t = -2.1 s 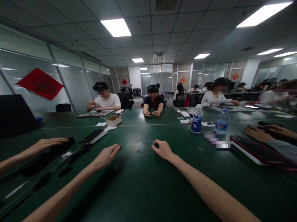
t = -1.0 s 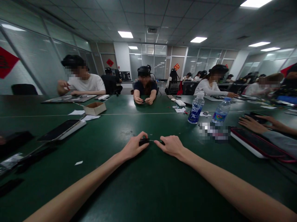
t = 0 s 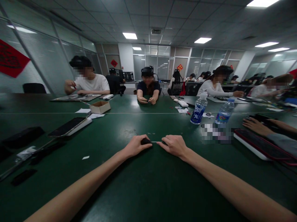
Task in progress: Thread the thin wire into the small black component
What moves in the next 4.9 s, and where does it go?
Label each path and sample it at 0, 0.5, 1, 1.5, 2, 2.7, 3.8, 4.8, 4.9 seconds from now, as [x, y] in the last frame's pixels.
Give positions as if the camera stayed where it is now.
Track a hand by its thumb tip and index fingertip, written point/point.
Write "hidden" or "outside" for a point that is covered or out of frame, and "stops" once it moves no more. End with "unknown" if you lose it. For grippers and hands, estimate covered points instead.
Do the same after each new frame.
small black component: [146, 141] [145, 139] [144, 134] [144, 135] [145, 136] stops
left hand: [152, 145]/[150, 143] [150, 142]/[151, 139] [148, 137]/[150, 135] [148, 137]/[150, 137] [148, 138]/[150, 139] [147, 136]/[151, 134] [148, 137]/[151, 133] [149, 136]/[152, 137] [149, 136]/[152, 137]

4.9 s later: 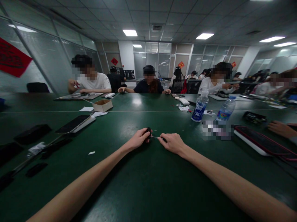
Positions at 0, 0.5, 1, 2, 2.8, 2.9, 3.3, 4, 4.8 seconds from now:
thin metal tool with black handle: [161, 138] [162, 138] [162, 140] [163, 138] [165, 131] [164, 137] [163, 139] [165, 137] [163, 139]
right hand: [160, 138]/[162, 139] [161, 140]/[162, 140] [160, 140]/[161, 141] [162, 139]/[162, 139] [164, 133]/[164, 134] [162, 137]/[163, 138] [161, 140]/[163, 140] [163, 137]/[164, 137] [161, 140]/[163, 139]

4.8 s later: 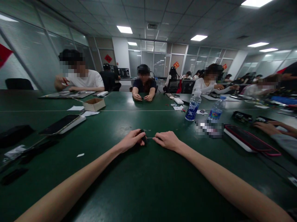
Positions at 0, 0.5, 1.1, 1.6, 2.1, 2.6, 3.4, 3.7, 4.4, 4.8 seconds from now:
thin metal tool with black handle: [156, 138] [161, 131] [156, 139] [161, 130] [156, 139] [157, 137] [156, 139] [156, 139] [158, 135] [158, 135]
right hand: [155, 139]/[157, 138] [159, 131]/[159, 133] [155, 141]/[156, 140] [159, 131]/[159, 133] [155, 141]/[156, 140] [155, 138]/[157, 138] [155, 141]/[157, 141] [154, 140]/[156, 141] [156, 135]/[157, 137] [156, 135]/[157, 136]

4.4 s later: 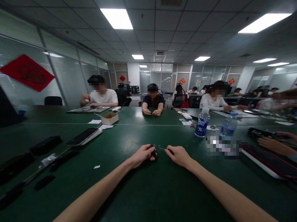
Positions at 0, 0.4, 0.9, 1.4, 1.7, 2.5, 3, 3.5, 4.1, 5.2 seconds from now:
right hand: [167, 151]/[168, 153] [167, 151]/[168, 153] [167, 151]/[168, 152] [167, 151]/[168, 152] [166, 151]/[168, 152] [164, 158]/[163, 157] [165, 159]/[163, 157] [164, 157]/[164, 157] [165, 157]/[166, 157] [170, 148]/[170, 149]

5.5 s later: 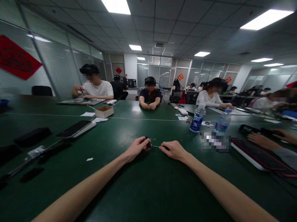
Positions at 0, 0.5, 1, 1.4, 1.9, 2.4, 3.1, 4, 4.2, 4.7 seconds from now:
thin metal tool with black handle: [163, 147] [163, 147] [169, 138] [165, 147] stops
right hand: [162, 148]/[162, 148] [162, 149]/[162, 149] [167, 139]/[166, 142] [163, 148]/[163, 149] [162, 149]/[163, 149] [162, 148]/[164, 149] [164, 145]/[165, 147] [162, 149]/[163, 149] stops

